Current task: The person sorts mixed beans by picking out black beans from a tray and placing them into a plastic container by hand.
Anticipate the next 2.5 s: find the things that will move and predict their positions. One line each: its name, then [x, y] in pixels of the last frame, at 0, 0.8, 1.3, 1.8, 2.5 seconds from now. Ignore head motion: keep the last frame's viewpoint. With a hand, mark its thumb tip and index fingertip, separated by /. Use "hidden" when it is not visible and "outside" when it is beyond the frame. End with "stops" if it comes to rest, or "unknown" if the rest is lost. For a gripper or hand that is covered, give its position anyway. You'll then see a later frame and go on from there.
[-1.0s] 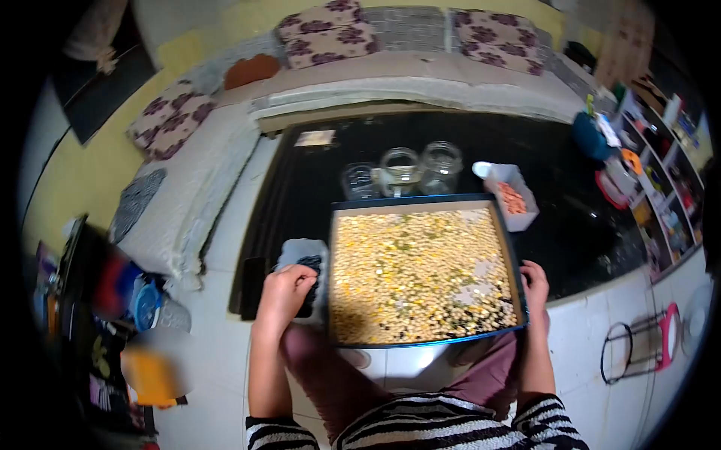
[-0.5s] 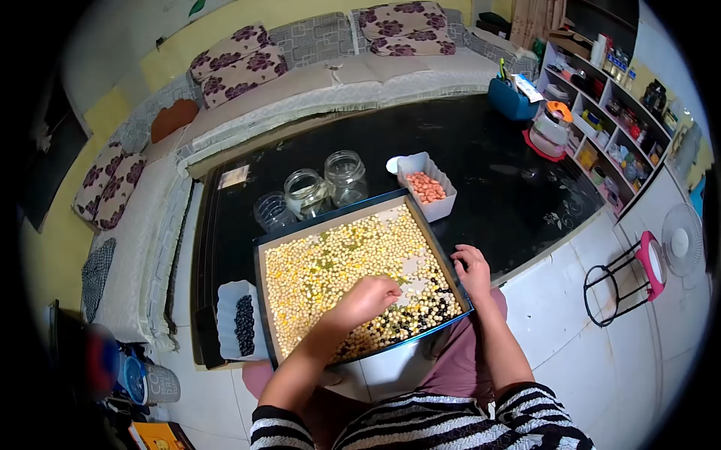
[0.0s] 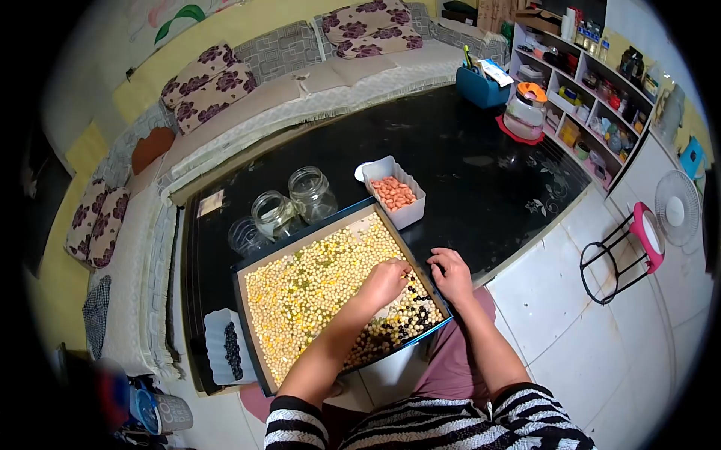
small bunch of black beans: [404, 273] [397, 280] [392, 281] [382, 281] [385, 281]
left hand: [405, 279]/[407, 271] [396, 284]/[396, 284] [393, 288]/[394, 279] [387, 290]/[386, 276] [389, 284]/[387, 283]

